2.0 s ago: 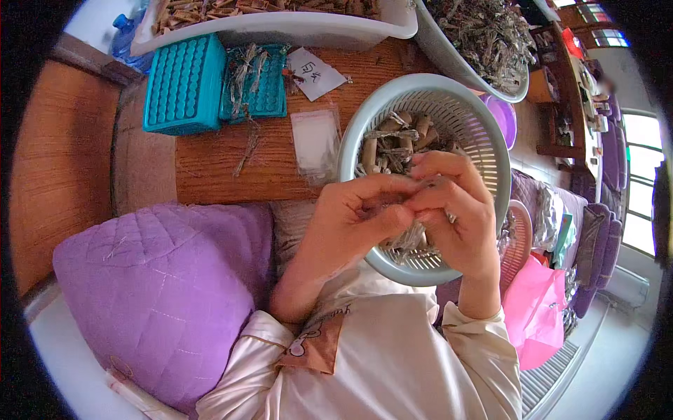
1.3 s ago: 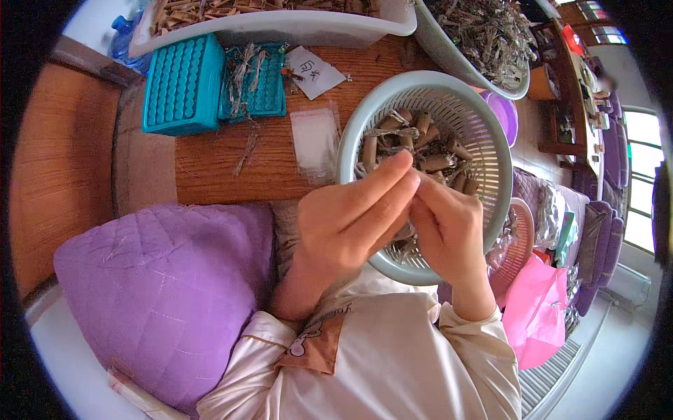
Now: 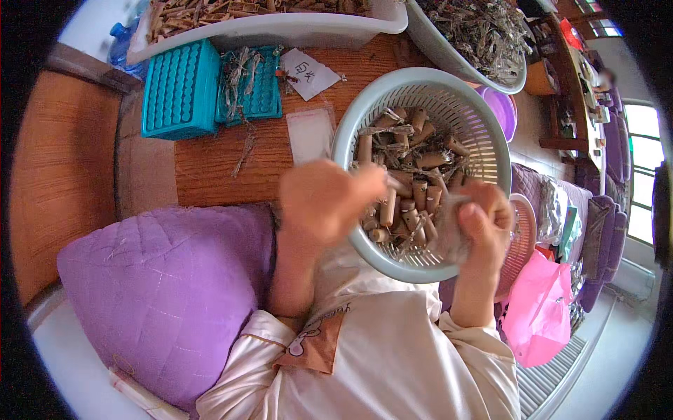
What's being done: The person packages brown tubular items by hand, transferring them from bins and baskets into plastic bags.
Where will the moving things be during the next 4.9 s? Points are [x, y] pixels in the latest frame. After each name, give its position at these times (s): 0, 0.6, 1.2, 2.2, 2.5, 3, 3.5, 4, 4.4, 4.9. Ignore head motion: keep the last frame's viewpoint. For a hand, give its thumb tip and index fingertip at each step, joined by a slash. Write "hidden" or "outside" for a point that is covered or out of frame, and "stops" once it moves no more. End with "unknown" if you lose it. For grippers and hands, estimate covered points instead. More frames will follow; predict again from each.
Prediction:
small clear plastic bag: [310, 136] [310, 136] [307, 130] [400, 215] [392, 157] [400, 175] [403, 175] [386, 208] [374, 213] [393, 206]
brown tube with wire: hidden hidden [464, 139] [388, 169] [460, 135] [451, 158] [446, 159] [419, 203] [385, 213] [385, 214]
left hand: [373, 186]/[373, 175] [306, 141]/[282, 139] [283, 142]/[276, 140] [390, 206]/[390, 189] [374, 178]/[364, 148] [384, 196]/[371, 157] [386, 195]/[376, 159] [405, 229]/[404, 187] [400, 223]/[399, 184] [407, 232]/[396, 180]
right hand: [465, 206]/[481, 227] [521, 198]/[527, 184] [468, 154]/[474, 138] [403, 183]/[390, 168] [454, 163]/[457, 132] [457, 177]/[479, 157] [457, 177]/[470, 157] [437, 208]/[435, 176] [386, 232]/[395, 197] [420, 204]/[407, 176]

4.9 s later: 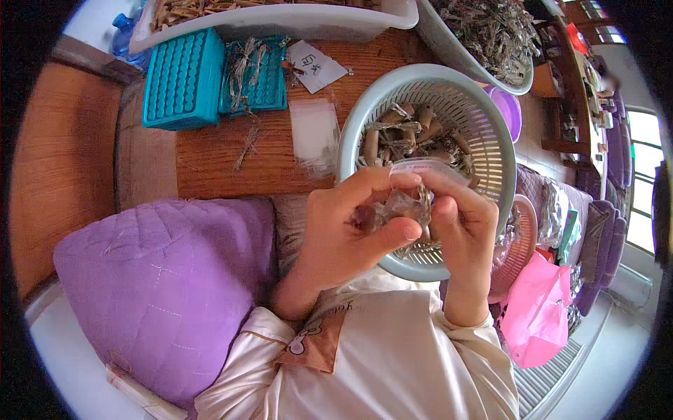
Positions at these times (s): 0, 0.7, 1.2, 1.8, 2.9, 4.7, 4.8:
small clear plastic bag: [405, 202] [408, 208] [410, 213] [433, 252] hidden hidden hidden
brown tube with wire: [393, 210] [401, 216] [406, 221] [427, 262] hidden hidden hidden
small clear plastic bag: hidden hidden [314, 130] [314, 130] [314, 130] [400, 180] [402, 175]
left hand: [416, 229]/[405, 175] [382, 188]/[386, 179] [402, 199]/[394, 183] [404, 219]/[407, 204] [302, 136]/[284, 128] [382, 187]/[367, 175] [382, 187]/[366, 174]
right hand: [431, 201]/[417, 172] [400, 226]/[398, 196] [437, 210]/[426, 186] [479, 207]/[457, 234] [448, 163]/[443, 153] [490, 190]/[499, 155] [498, 196]/[508, 161]

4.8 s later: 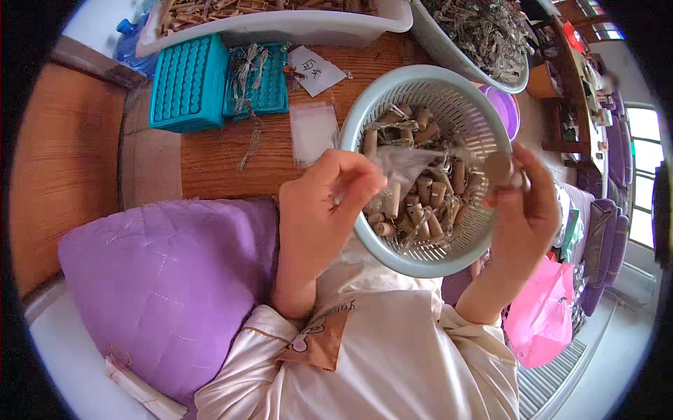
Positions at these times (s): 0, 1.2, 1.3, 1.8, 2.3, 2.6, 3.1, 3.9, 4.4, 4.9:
small clear plastic bag: [401, 170] [389, 212] [388, 207] [400, 185] [396, 189] [408, 193] [408, 206] [408, 231] [422, 270] hidden
brown tube with wire: [500, 168] [405, 204] [404, 198] [394, 193] [392, 191] [402, 198] [402, 212] [400, 239] [413, 276] hidden
left hand: [381, 182]/[366, 170] [419, 228]/[411, 185] [416, 221]/[406, 179] [413, 204]/[410, 165] [409, 206]/[405, 169] [372, 182]/[337, 147] [402, 204]/[408, 190] [396, 212]/[386, 197] [406, 225]/[410, 213] [304, 132]/[288, 147]
right hand: [494, 187]/[503, 153] [425, 210]/[424, 188] [416, 211]/[418, 184] [426, 190]/[410, 169] [414, 191]/[399, 169] [425, 189]/[410, 164] [411, 219]/[405, 183] [426, 228]/[402, 194] [489, 236]/[445, 262] [535, 231]/[536, 235]

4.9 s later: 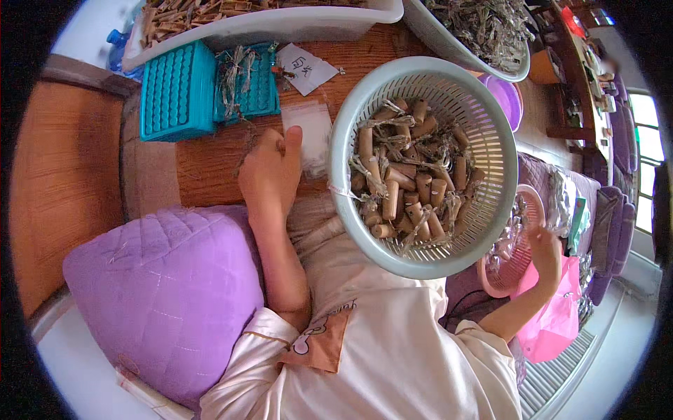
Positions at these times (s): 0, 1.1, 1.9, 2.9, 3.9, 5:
small clear plastic bag: [310, 131] [284, 138] [368, 172] [409, 179] [412, 193] [386, 195]
brown tube with wire: hidden [451, 99] [408, 164] [460, 163] [432, 179] [374, 204]
left hand: [299, 133]/[284, 148] [299, 159]/[291, 144] [365, 180]/[358, 169] [395, 214]/[379, 174] [402, 221]/[392, 175] [388, 216]/[382, 176]
right hand: [540, 226]/[541, 229] [462, 119]/[463, 119] [420, 181]/[413, 148] [463, 184]/[481, 146] [455, 187]/[462, 166] [400, 212]/[400, 189]

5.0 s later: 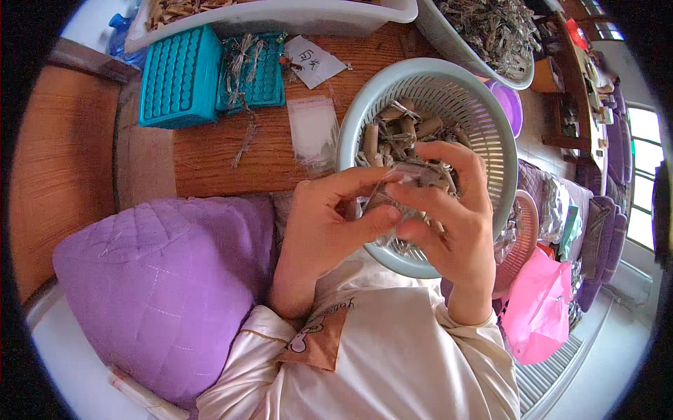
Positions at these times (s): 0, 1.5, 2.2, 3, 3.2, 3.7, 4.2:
small clear plastic bag: [391, 194] [391, 218] [419, 246] hidden hidden hidden hidden
brown tube with wire: [381, 203] [397, 229] [406, 253] hidden hidden hidden hidden
small clear plastic bag: hidden [316, 125] [316, 125] [316, 125] [316, 125] [312, 125] [300, 118]
brown tube with wire: hidden hidden hidden hidden hidden [444, 122] [504, 130]
left hand: [393, 215]/[388, 174] [287, 133]/[295, 127] [398, 215]/[393, 205] [294, 114]/[286, 122] [305, 126]/[286, 131] [289, 130]/[282, 131] [289, 127]/[278, 128]
right hand: [407, 212]/[409, 189] [410, 227]/[401, 192] [467, 242]/[408, 223] [528, 224]/[530, 221] [501, 174]/[500, 158] [455, 134]/[453, 119] [521, 139]/[495, 116]

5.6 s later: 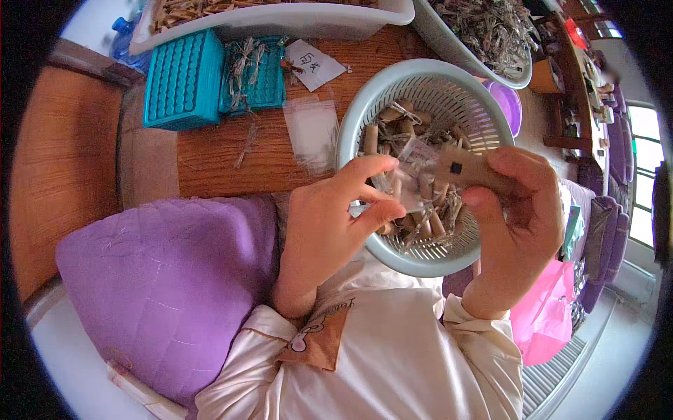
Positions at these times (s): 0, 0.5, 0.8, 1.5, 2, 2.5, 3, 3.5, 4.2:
small clear plastic bag: [410, 176] [389, 199] [389, 212] [384, 200] [405, 186] [412, 205] [418, 223] [426, 226] hidden
brown tube with wire: [473, 170] [427, 189] [419, 200] [378, 203] [398, 195] [407, 211] [415, 226] [418, 238] hidden
left hand: [406, 206]/[386, 161] [410, 217]/[399, 168] [418, 225]/[406, 177] [406, 215]/[406, 180] [422, 219]/[413, 161] [403, 202]/[420, 181] [228, 130]/[221, 119] [413, 196]/[397, 200] [293, 119]/[280, 135]
right hand: [466, 189]/[497, 163] [449, 186]/[453, 168] [439, 204]/[442, 181] [409, 238]/[410, 198] [437, 181]/[424, 162] [417, 202]/[407, 175] [438, 220]/[430, 199] [449, 218]/[427, 201] [538, 225]/[535, 228]

